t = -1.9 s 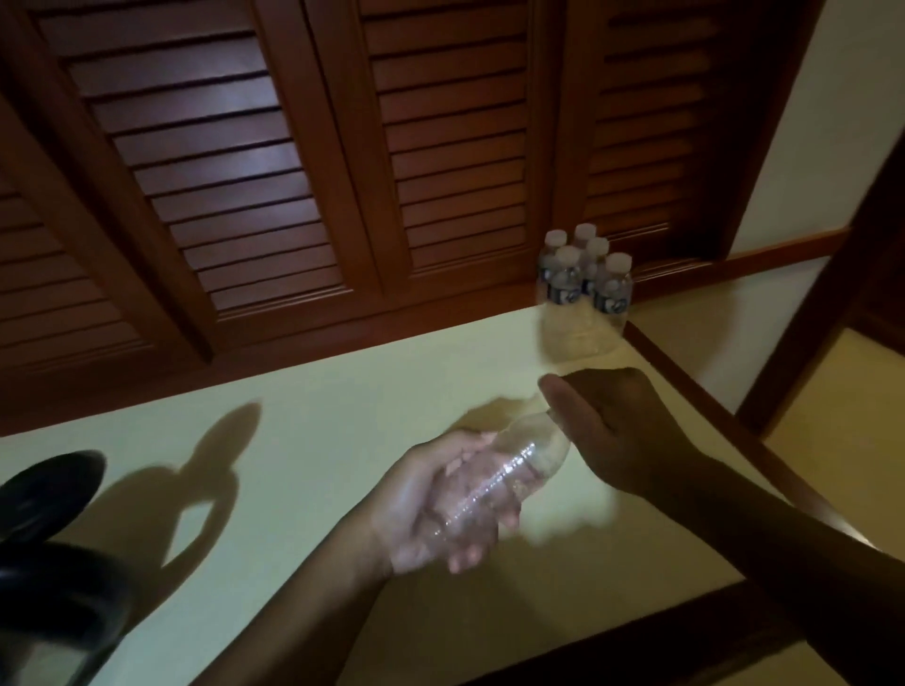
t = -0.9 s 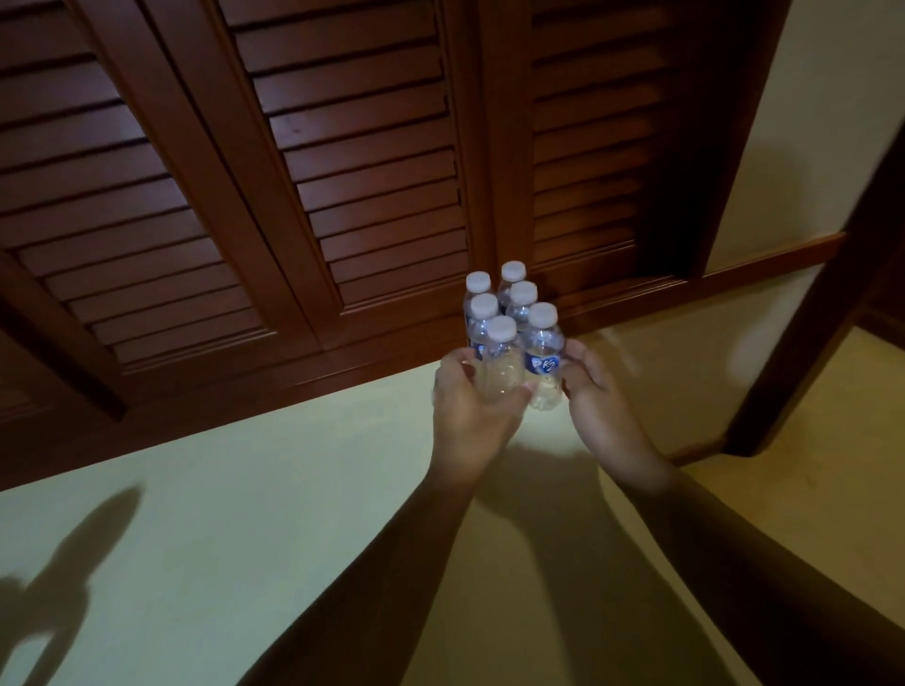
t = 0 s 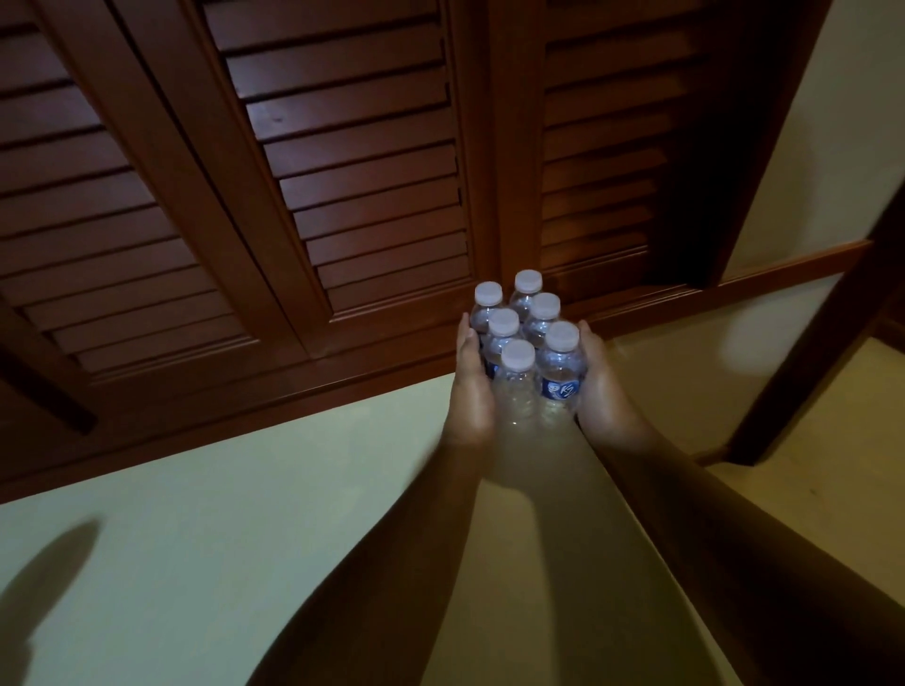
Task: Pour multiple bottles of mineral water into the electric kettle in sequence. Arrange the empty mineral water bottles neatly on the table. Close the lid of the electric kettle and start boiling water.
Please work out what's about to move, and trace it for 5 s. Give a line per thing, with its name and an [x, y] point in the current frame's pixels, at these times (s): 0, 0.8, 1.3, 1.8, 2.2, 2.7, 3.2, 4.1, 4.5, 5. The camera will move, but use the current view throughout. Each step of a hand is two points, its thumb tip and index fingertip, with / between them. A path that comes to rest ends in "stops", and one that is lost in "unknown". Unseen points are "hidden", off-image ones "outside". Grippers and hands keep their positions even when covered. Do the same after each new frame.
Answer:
clear unlabeled plastic bottle: [516, 392] [493, 433] hidden hidden hidden hidden hidden hidden hidden hidden
left hand: [489, 328]/[492, 331] [310, 575]/[320, 517] outside unknown
right hand: [575, 330]/[531, 332] [391, 563]/[374, 514] outside unknown

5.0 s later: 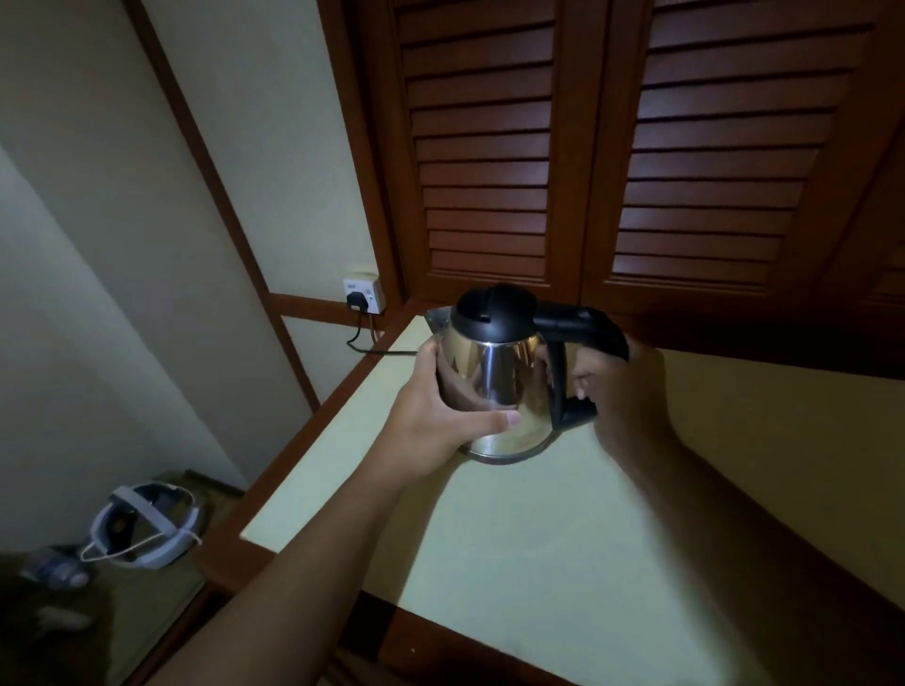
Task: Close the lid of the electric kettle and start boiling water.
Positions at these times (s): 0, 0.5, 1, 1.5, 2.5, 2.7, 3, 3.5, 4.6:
steel electric kettle with black lid and handle: [496, 376] [476, 332] [483, 330] [482, 332] [486, 336] stops
round black kettle base with cord: [488, 385] [488, 385] [488, 385] [488, 385] [478, 400] [467, 397] [472, 401] [474, 402] [466, 396]
left hand: [520, 422]/[465, 336] [489, 365]/[462, 296] [488, 360]/[464, 305] [483, 372]/[470, 307] [463, 395]/[458, 349] [437, 369]/[453, 358] [441, 360]/[451, 359] [442, 365]/[450, 368] [455, 380]/[461, 357]
right hand: [583, 369]/[581, 358] [548, 326]/[542, 309] [550, 320]/[545, 307] [544, 314]/[553, 296] [527, 371]/[530, 355] [491, 388]/[504, 367] [481, 383]/[510, 359] [486, 390]/[498, 355] [500, 378]/[544, 352]

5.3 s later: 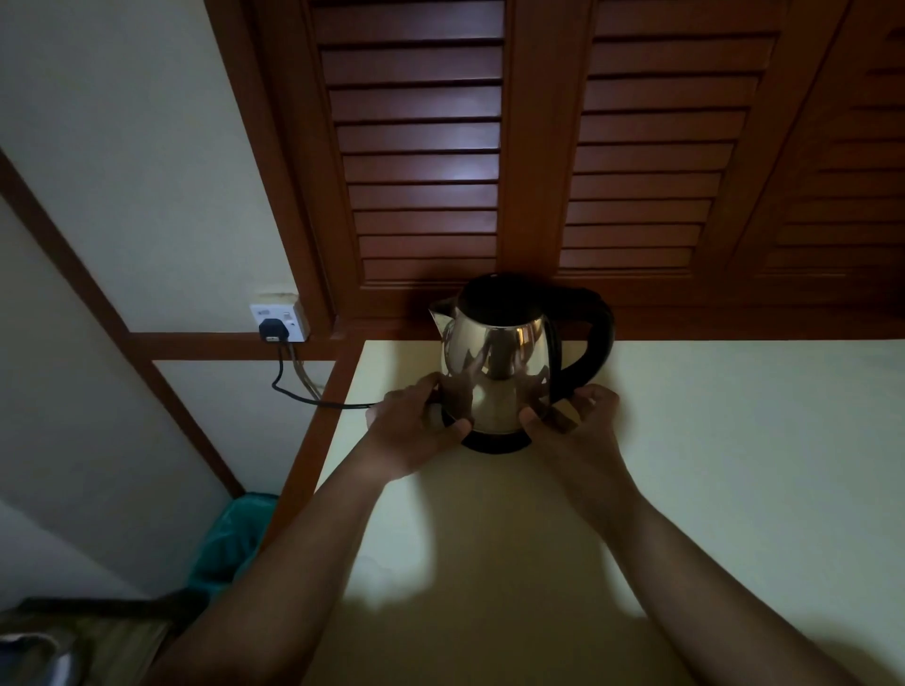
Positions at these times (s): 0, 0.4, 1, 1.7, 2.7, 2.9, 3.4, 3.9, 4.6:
steel electric kettle with black lid and handle: [498, 364] [498, 362] [506, 357] [516, 358] stops
round black kettle base with cord: [496, 443] [498, 442] [505, 436] [516, 440] stops
left hand: [468, 422]/[454, 395] [474, 421]/[449, 384] [482, 412]/[463, 377] [490, 416]/[473, 390] [492, 437]/[455, 373] [492, 434]/[456, 371] [484, 407]/[479, 352] [489, 408]/[478, 352] [480, 421]/[468, 368]
right hand: [526, 418]/[568, 390] [529, 413]/[559, 394] [537, 408]/[568, 390] [544, 410]/[572, 392] [556, 441]/[575, 380] [558, 439]/[568, 381] [604, 304]/[596, 275] [602, 313]/[598, 282] [582, 411]/[590, 374]

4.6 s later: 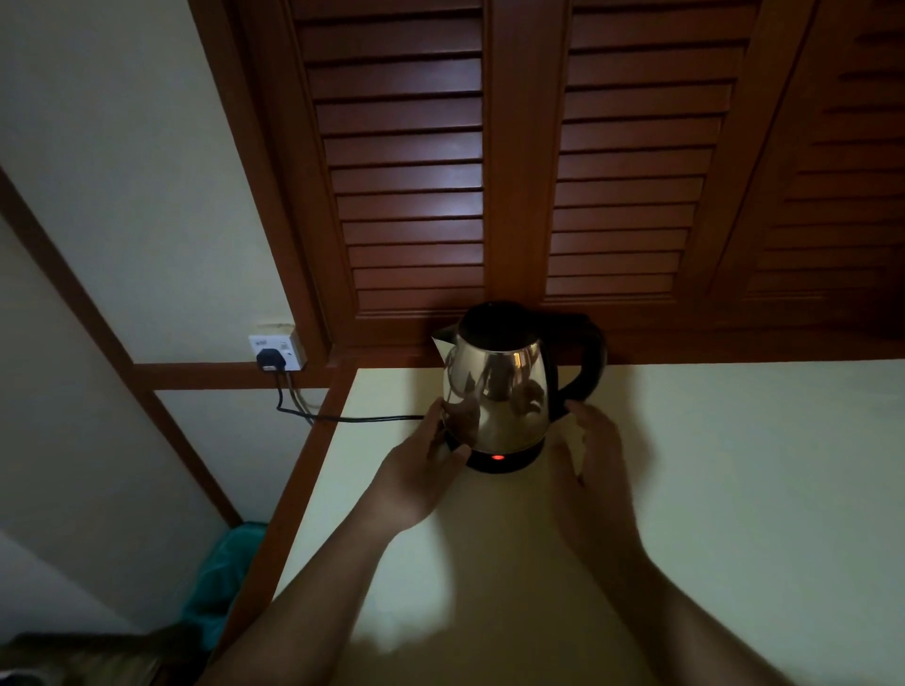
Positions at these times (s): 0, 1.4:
right hand: [558, 436]/[564, 399] [537, 463]/[548, 417]

